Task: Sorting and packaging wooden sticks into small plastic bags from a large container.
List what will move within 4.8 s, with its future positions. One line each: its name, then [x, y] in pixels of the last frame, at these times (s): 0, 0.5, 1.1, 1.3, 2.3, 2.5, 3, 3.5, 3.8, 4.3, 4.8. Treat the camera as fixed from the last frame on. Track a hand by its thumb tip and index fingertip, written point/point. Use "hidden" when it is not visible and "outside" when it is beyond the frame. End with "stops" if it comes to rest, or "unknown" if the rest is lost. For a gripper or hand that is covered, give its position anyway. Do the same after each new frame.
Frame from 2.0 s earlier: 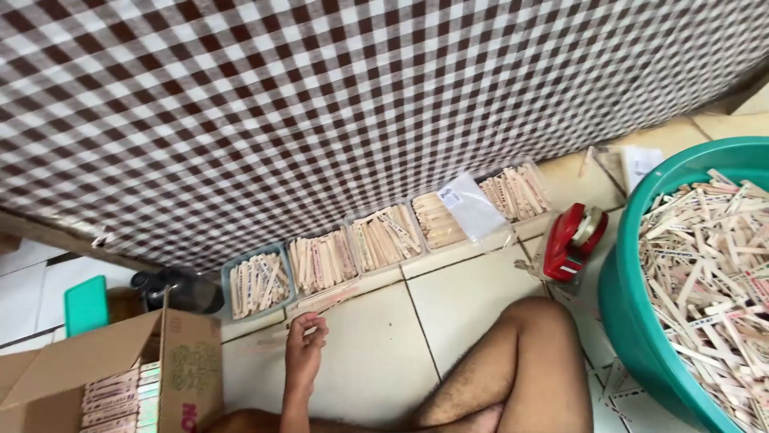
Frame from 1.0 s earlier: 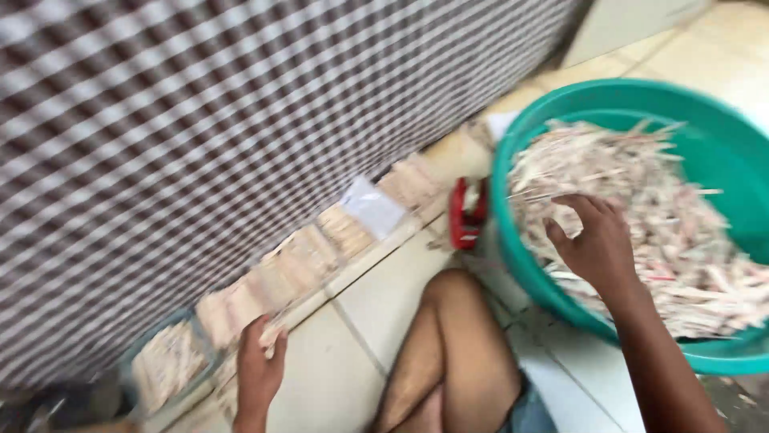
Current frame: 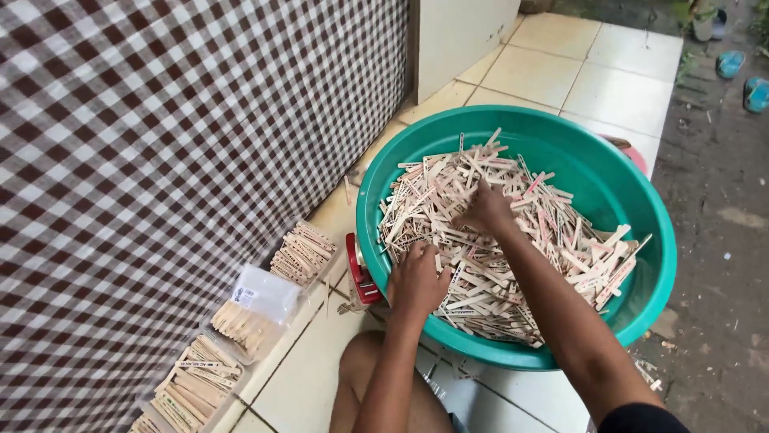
bunch of wooden sticks: hidden [459, 218] [496, 150] [536, 162] outside outside outside outside outside outside outside
left hand: [449, 271]/[437, 255] [439, 271]/[431, 262] [424, 264]/[418, 249] [395, 281]/[387, 261] outside outside outside outside outside outside outside
right hand: [449, 226]/[478, 193] [430, 233]/[450, 213] [495, 192]/[500, 169] [511, 209]/[524, 183] outside outside [275, 389]/[283, 376] outside outside outside outside

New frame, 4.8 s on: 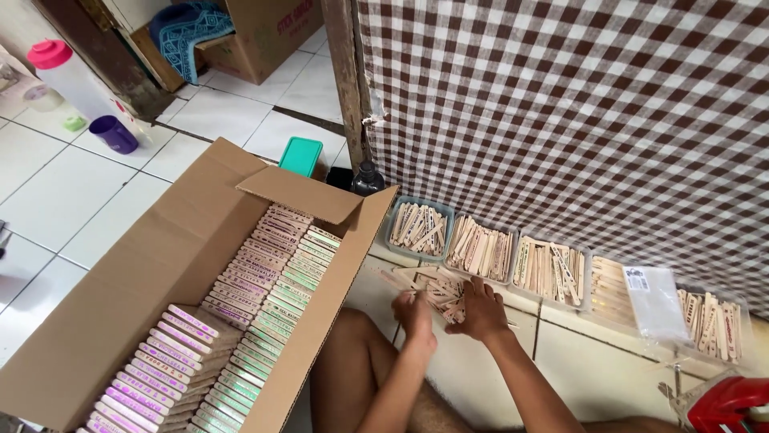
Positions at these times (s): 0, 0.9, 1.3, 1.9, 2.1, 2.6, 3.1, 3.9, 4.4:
bunch of wooden sticks: [442, 293] [440, 301] [468, 321] [462, 321] [461, 315] [495, 301] [496, 297] [502, 311] [500, 317]
left hand: [430, 294]/[412, 294] [444, 314]/[444, 312] [481, 307]/[478, 299] [468, 295]/[457, 289] [466, 294]/[456, 291] [522, 323]/[518, 289] [512, 323]/[501, 295] [522, 333]/[521, 301] [490, 258]/[482, 249]
right hand: [446, 333]/[463, 281] [446, 321]/[452, 297] [464, 323]/[455, 297] [478, 318]/[457, 293] [453, 338]/[454, 297] [453, 336]/[459, 301] [504, 345]/[511, 319] [468, 315]/[479, 299] [482, 320]/[490, 308]

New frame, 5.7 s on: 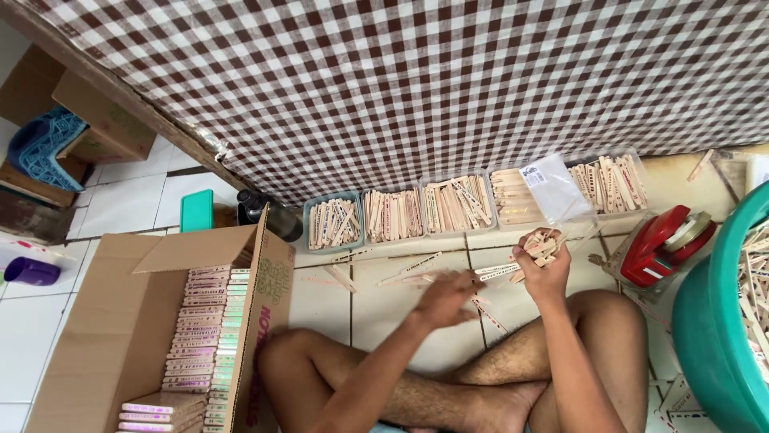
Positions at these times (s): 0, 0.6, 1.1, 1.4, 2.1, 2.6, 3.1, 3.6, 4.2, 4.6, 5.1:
bunch of wooden sticks: [541, 250] [564, 251] [581, 257] [544, 258] [472, 268] [466, 274] [462, 275] [470, 275] [448, 275] [502, 262] [463, 278]
left hand: [477, 316]/[482, 286] [491, 304]/[486, 291] [471, 302]/[477, 294] [429, 308]/[417, 262] [445, 284]/[462, 290] [458, 310]/[450, 284] [460, 303]/[445, 277] [423, 275]/[438, 277] [415, 276]/[431, 257] [467, 346]/[459, 332] [429, 279]/[431, 274]
right hand: [513, 252]/[527, 243] [533, 252]/[555, 241] [548, 255]/[573, 244] [517, 260]/[535, 249] [455, 263]/[462, 253] [456, 268]/[466, 256] [455, 262]/[464, 258] [451, 275]/[461, 266] [432, 279]/[439, 270] [479, 258]/[492, 251] [448, 285]/[456, 272]

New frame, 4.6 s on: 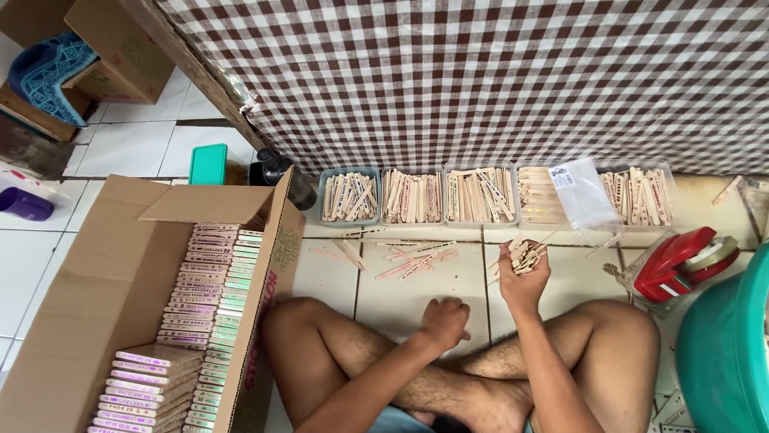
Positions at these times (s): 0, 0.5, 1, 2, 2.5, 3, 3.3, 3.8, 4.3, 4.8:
bunch of wooden sticks: [524, 257] [481, 268] [469, 275] hidden hidden hidden [478, 279] [488, 275] [471, 283] [467, 280]
left hand: [470, 336]/[463, 321] [446, 264]/[448, 259] [448, 252]/[452, 248] [518, 274]/[497, 264] [518, 257]/[509, 239] [511, 261]/[501, 239] [465, 264]/[464, 249] [479, 298]/[473, 285] [458, 268]/[463, 260] [443, 264]/[455, 265]
right hand: [501, 251]/[516, 245] [465, 273]/[475, 261] [451, 279]/[457, 267] [486, 283]/[491, 273] [450, 256]/[451, 251] [456, 277]/[454, 275] [461, 275]/[469, 261] [467, 268]/[475, 263] [456, 281]/[463, 271] [446, 280]/[458, 268]

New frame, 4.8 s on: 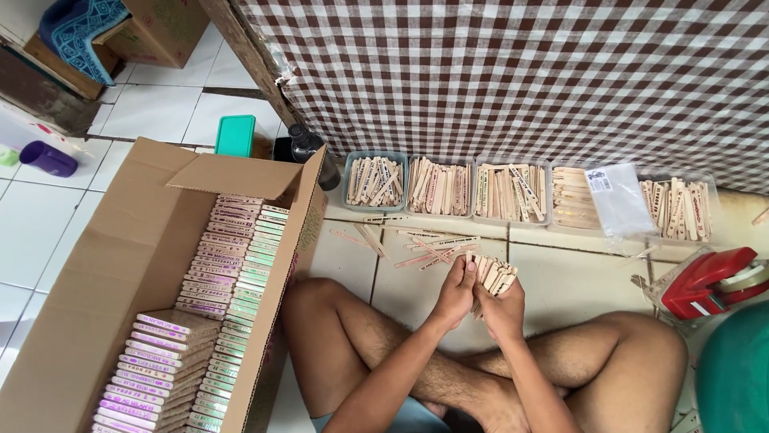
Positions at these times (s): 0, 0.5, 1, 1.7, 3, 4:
bunch of wooden sticks: [493, 279] [496, 276] [501, 280] [523, 247] [504, 271] [496, 274]
small stack of wooden sticks: hidden hidden [470, 260] [452, 251] [462, 264] [468, 262]
left hand: [469, 261]/[482, 263] [469, 257]/[481, 261] [475, 257]/[477, 266] [462, 256]/[461, 252] [473, 263]/[471, 261] [475, 262]/[477, 250]
right hand: [471, 277]/[483, 266] [475, 279]/[486, 270] [479, 280]/[489, 275] [502, 240]/[516, 239] [486, 272]/[493, 259] [482, 278]/[487, 266]

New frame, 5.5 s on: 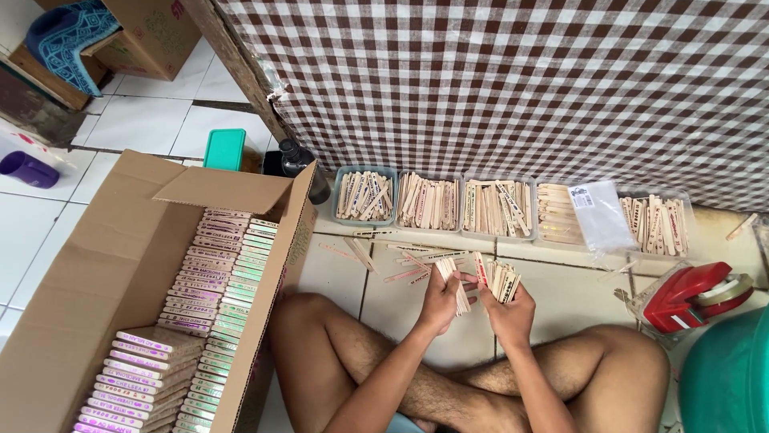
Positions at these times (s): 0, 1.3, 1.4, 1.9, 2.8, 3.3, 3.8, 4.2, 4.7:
bunch of wooden sticks: [501, 280] [500, 283] [498, 283] [516, 272] [488, 280] [485, 284] [496, 286] [490, 287] [490, 276]
left hand: [457, 272]/[457, 265] [466, 278]/[460, 267] [471, 279]/[465, 266] [458, 269]/[457, 260] [468, 275]/[468, 269] [467, 274]/[467, 272] [463, 274]/[463, 267] [460, 274]/[457, 265] [471, 282]/[466, 267]
right hand: [480, 283]/[489, 288] [479, 280]/[489, 289] [479, 280]/[489, 289] [498, 272]/[507, 268] [474, 285]/[482, 283] [472, 286]/[477, 291] [480, 284]/[487, 290] [475, 285]/[478, 290] [481, 284]/[485, 280]

